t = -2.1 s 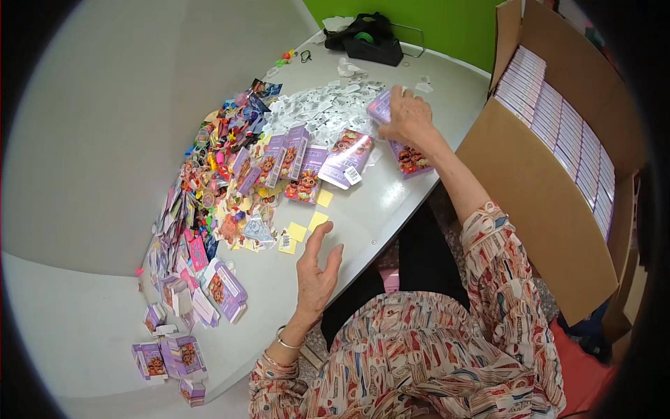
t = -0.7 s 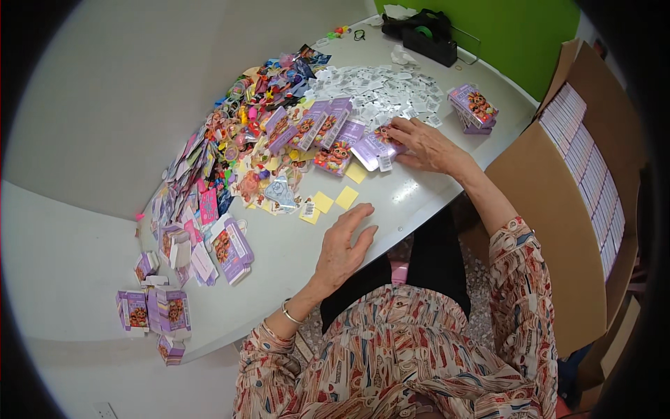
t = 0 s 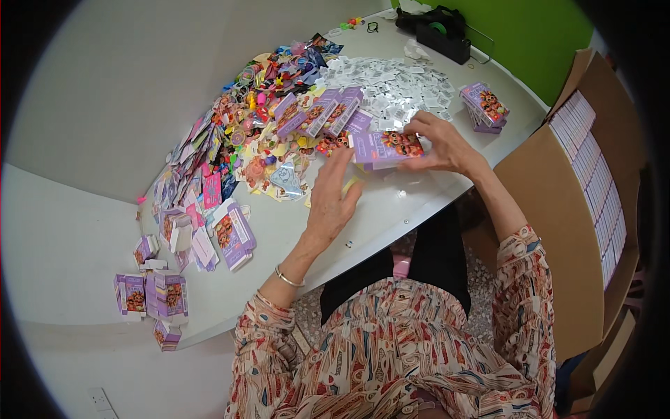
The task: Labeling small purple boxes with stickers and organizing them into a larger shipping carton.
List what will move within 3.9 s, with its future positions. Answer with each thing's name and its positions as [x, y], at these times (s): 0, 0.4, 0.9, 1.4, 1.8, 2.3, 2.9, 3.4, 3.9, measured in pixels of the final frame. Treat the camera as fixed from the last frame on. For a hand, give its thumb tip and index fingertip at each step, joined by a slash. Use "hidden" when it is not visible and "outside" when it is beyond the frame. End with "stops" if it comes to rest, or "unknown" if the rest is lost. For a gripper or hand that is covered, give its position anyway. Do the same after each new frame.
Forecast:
small purple box: [387, 147] [408, 149] [462, 180] [438, 191] [429, 193] [443, 195] [475, 231] [462, 235] [449, 234]
yellow square card: [367, 164] [367, 164] [370, 163] [388, 172] [397, 175] [409, 183] [416, 188] [423, 187] [442, 206]
small white barcode label: hidden [400, 179] [400, 179] [400, 179] [408, 182] [417, 186] [427, 191] [439, 198] [454, 214]
left hand: [357, 180]/[351, 157] [380, 129]/[379, 129] [367, 170]/[367, 162] [382, 190]/[385, 176] [392, 194]/[399, 178] [402, 196]/[404, 172] [408, 198]/[411, 180] [413, 192]/[420, 180] [430, 217]/[442, 202]
right hand: [409, 164]/[408, 134] [417, 168]/[425, 112] [460, 205]/[470, 155] [437, 214]/[451, 180] [429, 216]/[446, 186] [445, 216]/[458, 187] [474, 256]/[487, 224] [450, 257]/[470, 231] [431, 252]/[457, 224]

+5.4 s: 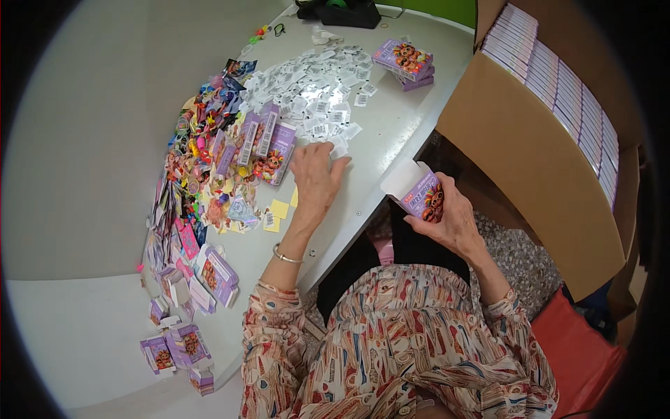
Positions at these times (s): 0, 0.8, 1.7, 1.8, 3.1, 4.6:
small purple box: [424, 198] [340, 207] [306, 207] [305, 207] [294, 208] [298, 208]
pink packet: [187, 239] [187, 239] [188, 237] [190, 240] [264, 212] hidden
left hand: [344, 159]/[337, 153] [319, 216]/[328, 203] [198, 222]/[194, 227] [196, 229]/[190, 236] [263, 218]/[263, 197] [275, 206]/[272, 195]
right hand: [412, 219]/[435, 173] [341, 227]/[337, 178] [299, 229]/[299, 182] [299, 230]/[298, 182] [297, 231]/[292, 187] [300, 228]/[295, 181]

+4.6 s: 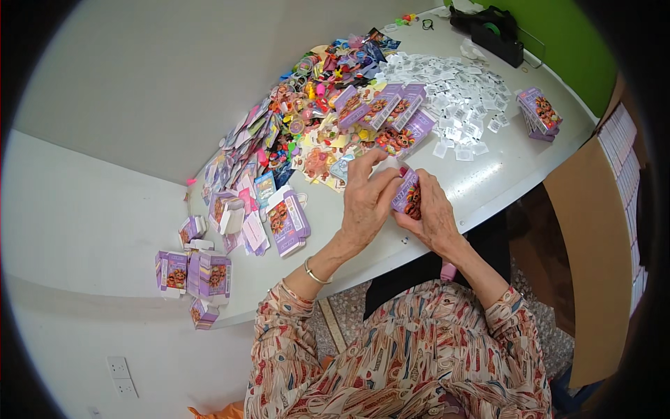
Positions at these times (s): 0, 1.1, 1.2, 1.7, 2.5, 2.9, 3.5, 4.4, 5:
small purple box: [408, 195] [405, 195] [406, 195] [408, 195] [456, 185] [443, 184] [445, 186] [429, 184] [436, 183]
left hand: [395, 182]/[397, 171] [392, 173]/[397, 169] [394, 182]/[398, 177] [396, 197]/[396, 193] [334, 175]/[332, 172] [349, 179]/[335, 158] [359, 158]/[352, 157] [411, 159]/[413, 156] [413, 176]/[405, 158]
right hand: [399, 214]/[418, 170] [397, 216]/[417, 174] [398, 217]/[416, 175] [399, 217]/[417, 174] [440, 199]/[468, 162] [432, 201]/[458, 160] [431, 202]/[457, 162] [422, 206]/[445, 165] [423, 203]/[452, 162]

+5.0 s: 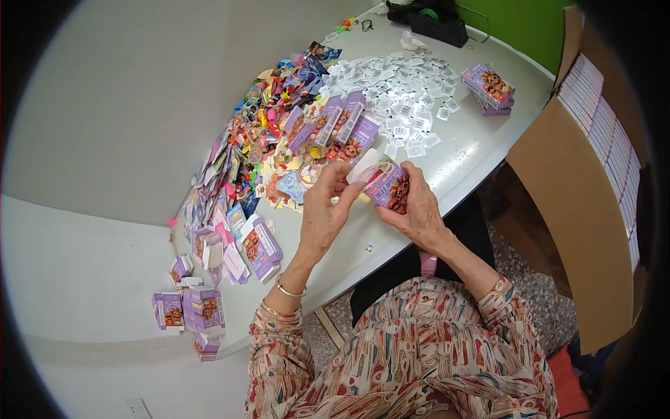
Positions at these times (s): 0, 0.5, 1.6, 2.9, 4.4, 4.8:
small purple box: [389, 188] [394, 192] [395, 192] [398, 175] [486, 74] [486, 74]
small purple box: [349, 117] [349, 117] [349, 117] [349, 117] [469, 151] [456, 170]
left hand: [363, 187]/[353, 170] [389, 184]/[383, 175] [379, 193]/[379, 180] [377, 202]/[363, 170] [396, 160]/[388, 153] [362, 157]/[360, 156]
right hand: [382, 209]/[403, 163] [382, 211]/[401, 163] [386, 211]/[398, 160] [390, 189]/[409, 135] [451, 170]/[477, 127] [450, 198]/[460, 145]

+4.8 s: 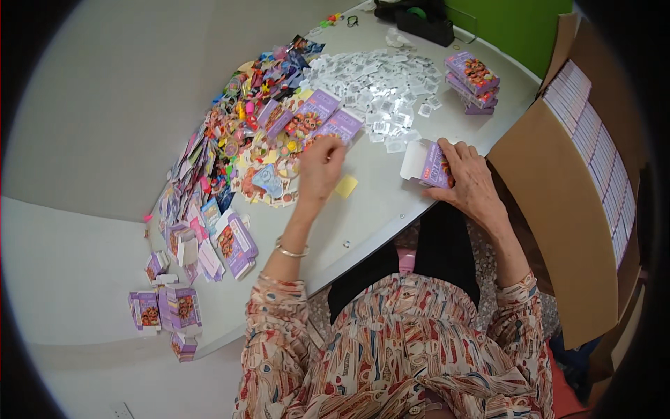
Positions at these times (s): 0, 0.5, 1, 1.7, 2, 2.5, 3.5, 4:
small purple box: [437, 166] [418, 181] [416, 186] [438, 171] [423, 169] [385, 179] [363, 195] [363, 196]
left hand: [339, 151]/[337, 150] [342, 193]/[344, 191] [391, 189]/[394, 180] [382, 148]/[379, 145] [379, 162]/[375, 160] [330, 168]/[332, 159] [248, 175]/[243, 170] [337, 198]/[340, 184]
right hand: [429, 194]/[441, 141] [417, 210]/[421, 155] [412, 215]/[417, 162] [432, 197]/[446, 152] [419, 195]/[432, 148] [371, 204]/[385, 155] [350, 220]/[369, 168] [351, 218]/[371, 169]

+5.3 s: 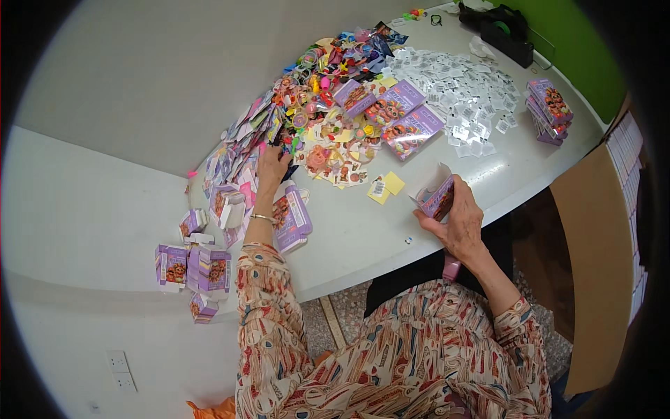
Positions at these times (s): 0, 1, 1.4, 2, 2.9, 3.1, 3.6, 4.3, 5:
small purple box: [438, 199] [437, 203] [438, 207] [440, 218] [442, 207] [430, 200] [423, 203] [414, 205] [435, 196]
blue foil packet: [276, 177] [276, 177] [281, 166] [295, 145] [316, 210] stops
left hand: [293, 156]/[283, 148] [271, 153]/[268, 151] [281, 179]/[275, 165] [256, 151]/[256, 154] [323, 195]/[319, 188] [319, 159]/[310, 153] [303, 145]/[307, 144] [394, 200]/[404, 186] [362, 136]/[358, 125]
right hand: [422, 217]/[453, 173] [423, 225]/[447, 179] [424, 229]/[448, 183] [418, 231]/[451, 187] [419, 230]/[447, 178] [414, 225]/[441, 174] [406, 226]/[432, 175] [406, 228]/[425, 182] [419, 218]/[449, 172]

